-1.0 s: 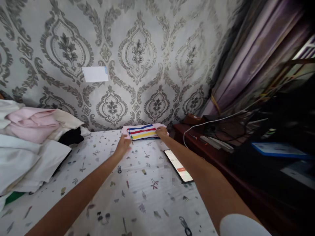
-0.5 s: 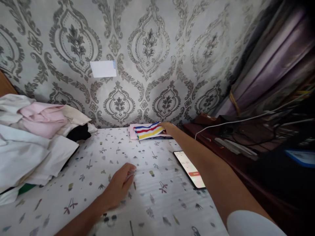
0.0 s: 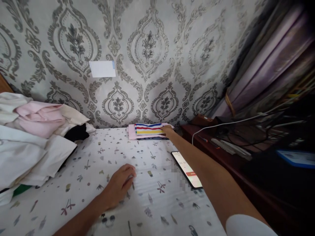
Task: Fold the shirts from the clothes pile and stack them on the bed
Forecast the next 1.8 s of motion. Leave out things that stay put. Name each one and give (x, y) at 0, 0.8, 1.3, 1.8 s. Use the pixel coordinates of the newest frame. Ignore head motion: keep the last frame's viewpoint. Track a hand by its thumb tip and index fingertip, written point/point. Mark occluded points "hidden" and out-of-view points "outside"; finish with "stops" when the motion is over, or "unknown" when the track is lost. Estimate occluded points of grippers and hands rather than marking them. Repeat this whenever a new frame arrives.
left hand: (131, 177)/(135, 179) (131, 177)/(135, 180) (132, 178)/(135, 180) (123, 171)/(129, 170)

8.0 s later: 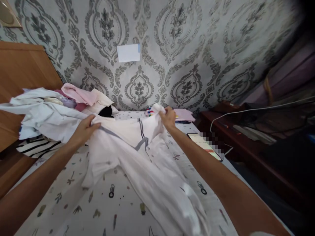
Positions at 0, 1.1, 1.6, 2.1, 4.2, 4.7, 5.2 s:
white T-shirt with navy stripes: (138, 154) (140, 144) (140, 146) (141, 154) (139, 156) (112, 133) (133, 187)
plain bluish-white shirt: (49, 119) (59, 116) (54, 124) (60, 128) (54, 128) stops
left hand: (102, 122)/(99, 123) (74, 124)/(69, 116) (58, 128)/(61, 126) (57, 123)/(52, 126) (134, 109)/(135, 108) unknown
right hand: (159, 112)/(161, 111) (128, 172)/(119, 162) (141, 178)/(133, 170) (154, 191)/(149, 178) (186, 179)/(179, 166) (288, 197)/(261, 189) (190, 154)/(185, 149)

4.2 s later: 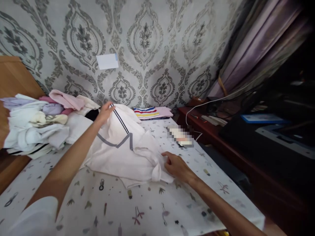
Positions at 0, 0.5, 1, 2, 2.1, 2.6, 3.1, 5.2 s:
white T-shirt with navy stripes: (125, 151) (95, 129) (119, 176) (123, 174) (119, 170) (119, 170) (119, 170) (127, 171)
smartphone: (180, 136) (180, 136) (180, 136) (174, 129) (147, 117) (121, 115) stops
right hand: (166, 163)/(161, 155) (204, 149)/(197, 150) (165, 141)/(162, 138) (176, 127)/(176, 129) (148, 117)/(148, 122) (118, 119)/(125, 114) (139, 158)/(139, 147) (175, 183)/(178, 188)

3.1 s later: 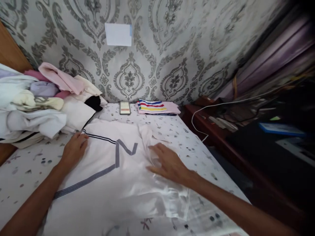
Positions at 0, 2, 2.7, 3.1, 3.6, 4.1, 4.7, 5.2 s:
white T-shirt with navy stripes: (123, 174) (134, 171) (131, 170) (130, 170) (127, 168) (134, 167) (134, 168) (134, 170)
left hand: (85, 140)/(88, 139) (152, 115)/(152, 114) (160, 144)/(164, 148) (152, 147)/(158, 147) (148, 118)/(149, 117) (148, 115)/(149, 114) (163, 126)/(163, 128) (157, 128)/(158, 129)
right hand: (148, 158)/(148, 146) (193, 191)/(193, 195) (176, 142)/(175, 146) (159, 129)/(158, 127) (159, 131)/(158, 123) (175, 151)/(178, 155) (186, 179)/(186, 179) (184, 188)/(177, 179)

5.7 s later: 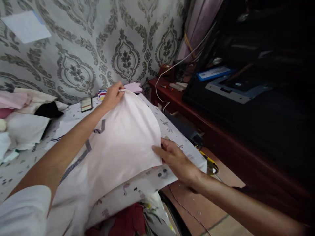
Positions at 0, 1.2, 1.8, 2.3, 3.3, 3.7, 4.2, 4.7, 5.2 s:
white T-shirt with navy stripes: (108, 151) (114, 155) (112, 151) (111, 149) (114, 151) (116, 150) stops
left hand: (122, 93)/(124, 90) (89, 119)/(91, 119) (87, 122)/(87, 123) (85, 123)/(87, 124) (70, 127)/(72, 128) (71, 115)/(73, 114) (67, 121)/(64, 120) (63, 126)/(63, 129) (75, 111)/(74, 111)
right hand: (147, 147)/(147, 147) (126, 104)/(128, 103) (127, 99)/(128, 106) (121, 101)/(124, 101) (124, 105)/(122, 104) (124, 104)/(123, 104) (125, 99)/(128, 99) (127, 105)/(127, 104) (107, 113)/(103, 110)

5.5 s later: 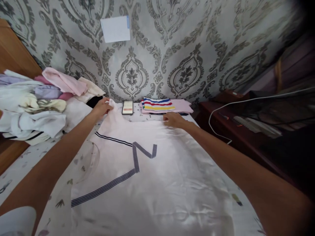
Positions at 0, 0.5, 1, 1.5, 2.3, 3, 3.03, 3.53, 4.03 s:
white T-shirt with navy stripes: (147, 172) (148, 180) (149, 184) (148, 187) (142, 190) (142, 190) (142, 190) (141, 189) (136, 195)
left hand: (113, 108)/(112, 102) (104, 146)/(110, 151) (99, 141)/(101, 141) (97, 143)/(103, 141) (98, 158)/(103, 160) (100, 155)/(99, 154) (100, 157)/(100, 154) (96, 163)/(100, 161) (87, 201)/(96, 202)
right hand: (166, 122)/(164, 122) (180, 139)/(173, 140) (120, 144)/(123, 148) (121, 143)/(117, 138) (133, 155)/(129, 156) (124, 166)/(121, 164) (125, 164)/(121, 164) (136, 162)/(129, 166) (134, 188)/(130, 187)

